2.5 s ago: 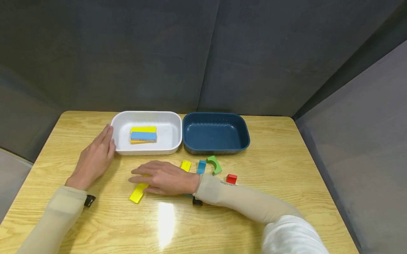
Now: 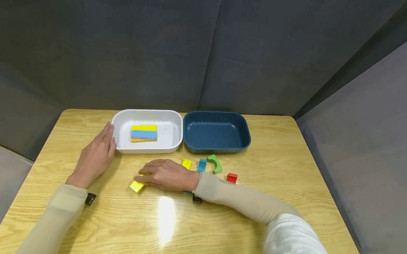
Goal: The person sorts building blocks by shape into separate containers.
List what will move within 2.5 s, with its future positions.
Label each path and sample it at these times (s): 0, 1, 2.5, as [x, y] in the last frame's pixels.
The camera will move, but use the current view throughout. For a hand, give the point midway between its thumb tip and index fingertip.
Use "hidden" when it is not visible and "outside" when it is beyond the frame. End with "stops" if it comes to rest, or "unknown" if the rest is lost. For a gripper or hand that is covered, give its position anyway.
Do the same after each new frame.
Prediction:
yellow rectangular block: [140, 183] [141, 179] [143, 147]
right hand: [148, 179] [149, 175] [151, 148]

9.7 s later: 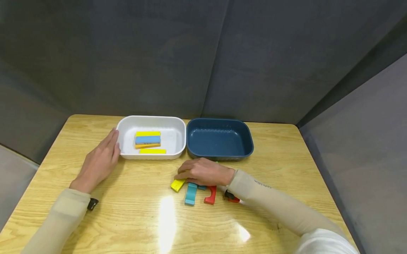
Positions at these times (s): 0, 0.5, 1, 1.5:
yellow rectangular block: [180, 182] [175, 180] [170, 176] [165, 164]
right hand: [186, 179] [182, 177] [179, 174] [175, 163]

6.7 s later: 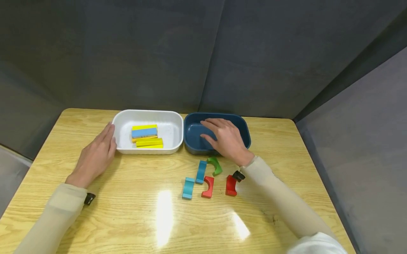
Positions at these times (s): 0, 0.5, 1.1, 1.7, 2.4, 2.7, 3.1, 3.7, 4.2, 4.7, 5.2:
right hand: [207, 130] [229, 127] [251, 125] [255, 127] [253, 128] stops

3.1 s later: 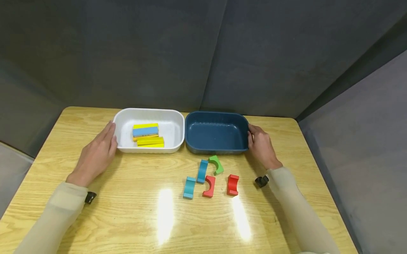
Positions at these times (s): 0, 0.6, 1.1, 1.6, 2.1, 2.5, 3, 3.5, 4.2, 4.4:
light teal arch block: [189, 188] [189, 188] [189, 188] [189, 188] [189, 188] [189, 188] [189, 188] [189, 185] [197, 145] [200, 137]
left hand: [124, 130] [124, 130] [128, 132] [157, 149] [184, 178] [194, 186] [197, 186] [196, 182] [204, 146] [206, 138]

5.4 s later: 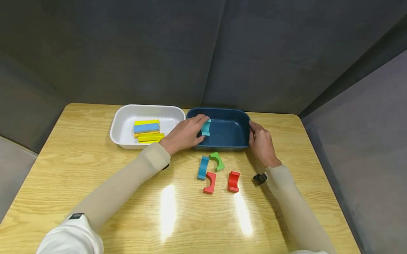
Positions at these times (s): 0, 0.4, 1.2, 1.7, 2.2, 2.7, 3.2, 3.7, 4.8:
left hand: [213, 127] [213, 128] [215, 134] [213, 143] [212, 159] [207, 164] [207, 165] [208, 166] [210, 167]

